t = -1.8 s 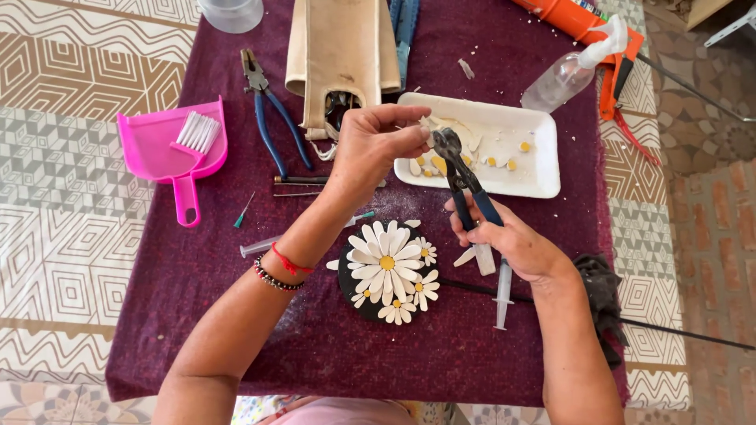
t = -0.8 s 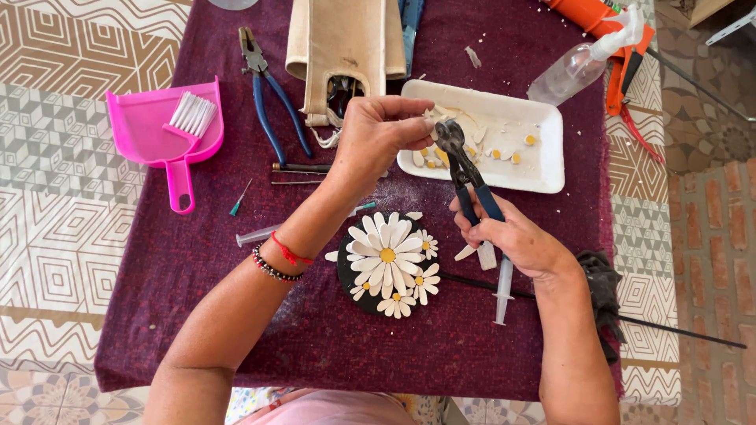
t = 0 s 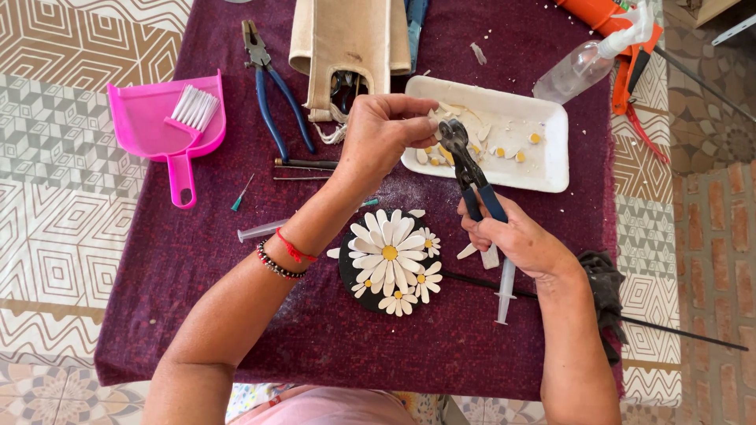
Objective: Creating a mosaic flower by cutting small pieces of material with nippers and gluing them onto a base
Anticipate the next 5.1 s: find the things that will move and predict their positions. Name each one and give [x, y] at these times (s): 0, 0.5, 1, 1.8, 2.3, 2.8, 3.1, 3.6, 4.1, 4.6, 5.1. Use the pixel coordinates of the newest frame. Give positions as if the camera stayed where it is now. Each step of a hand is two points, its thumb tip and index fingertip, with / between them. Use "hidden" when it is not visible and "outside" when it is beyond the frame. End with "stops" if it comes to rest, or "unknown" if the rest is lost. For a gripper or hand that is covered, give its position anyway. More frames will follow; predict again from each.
wheeled mosaic nippers with blue handles: [467, 165] [472, 161] [474, 161] [470, 170] [469, 171] [466, 172] [477, 163] [483, 160] [470, 171] [467, 174] [466, 175]
small white tile piece: [436, 126] [435, 123] [433, 118] [436, 134] [434, 136] [431, 140] [428, 141] [441, 135] [442, 139] [438, 141] [435, 143]
left hand: [438, 122]/[437, 102] [436, 124]/[440, 98] [429, 131]/[442, 102] [430, 146]/[449, 119] [428, 149]/[442, 123] [426, 149]/[440, 122] [421, 153]/[437, 131] [434, 137]/[444, 126] [433, 140]/[442, 131] [431, 143]/[441, 133] [427, 144]/[438, 134]
right hand: [475, 230]/[464, 221] [475, 225]/[465, 216] [477, 225]/[466, 216] [476, 231]/[470, 224] [478, 229]/[472, 224] [479, 228]/[470, 221] [480, 218]/[472, 210] [503, 210]/[455, 206] [483, 233]/[458, 224] [478, 234]/[462, 220] [476, 236]/[466, 229]

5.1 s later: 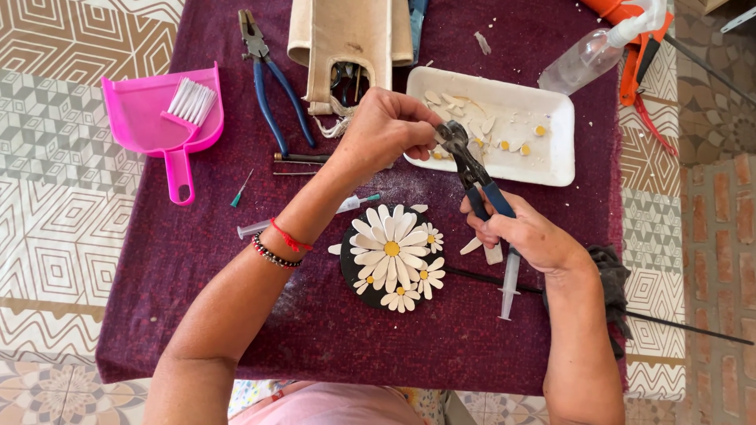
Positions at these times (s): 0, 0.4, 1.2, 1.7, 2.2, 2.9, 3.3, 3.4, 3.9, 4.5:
right hand: [481, 230]/[470, 223] [482, 232]/[474, 227] [484, 237]/[474, 231] [479, 233]/[463, 219] [483, 237]/[462, 219] [484, 232]/[462, 214] [485, 234]/[460, 213] [485, 235]/[461, 214] [482, 224]/[469, 215] [483, 232]/[455, 208]

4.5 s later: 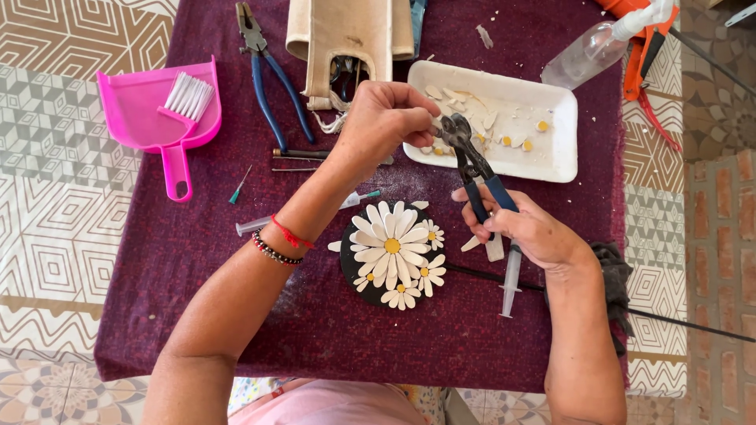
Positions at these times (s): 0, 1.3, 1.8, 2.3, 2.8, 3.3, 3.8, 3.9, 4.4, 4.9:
wheeled mosaic nippers with blue handles: [471, 162] [493, 148] [492, 149] [478, 154] [477, 154] [480, 152] [480, 154] [478, 153] [476, 152] [495, 145]
small white tile piece: [437, 123] [448, 109] [449, 111] [449, 112] [451, 113] [454, 113] [455, 111] [452, 110] [450, 111] [457, 118]
left hand: [429, 123]/[441, 111] [450, 113]/[444, 99] [448, 108]/[453, 89] [450, 128]/[447, 104] [450, 128]/[450, 106] [454, 129]/[455, 105] [456, 125]/[455, 102] [455, 125]/[454, 103] [452, 126]/[451, 102] [456, 122]/[462, 87]
right hand: [485, 230]/[456, 205] [496, 210]/[472, 191] [494, 215]/[471, 193] [482, 222]/[460, 202] [479, 224]/[463, 207] [478, 215]/[468, 206] [479, 226]/[455, 199] [478, 225]/[455, 205] [474, 213]/[463, 208] [487, 207]/[469, 193]

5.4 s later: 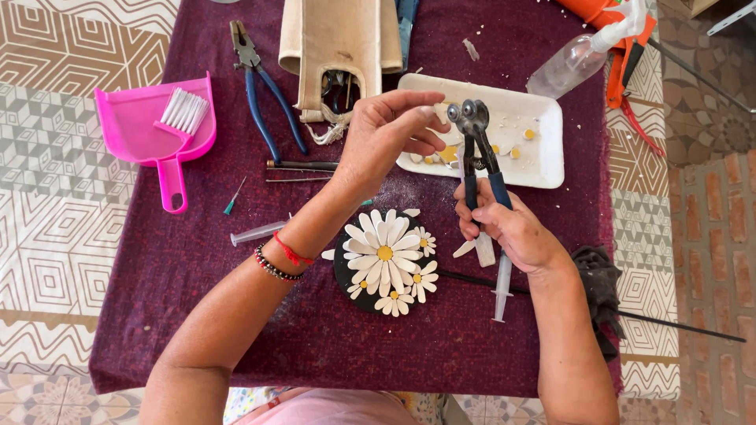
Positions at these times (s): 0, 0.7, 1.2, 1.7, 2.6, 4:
wheeled mosaic nippers with blue handles: [480, 155] [479, 159] [482, 154] [481, 153] [478, 157] [515, 143]
left hand: [433, 115]/[444, 96] [427, 122]/[421, 130] [428, 114]/[432, 119] [434, 119]/[445, 110] [437, 122]/[439, 112] [427, 124]/[424, 138]
right hand: [474, 217]/[457, 203] [475, 216]/[456, 200] [480, 216]/[459, 194] [475, 214]/[458, 195] [472, 218]/[453, 200] [499, 167]/[532, 137]

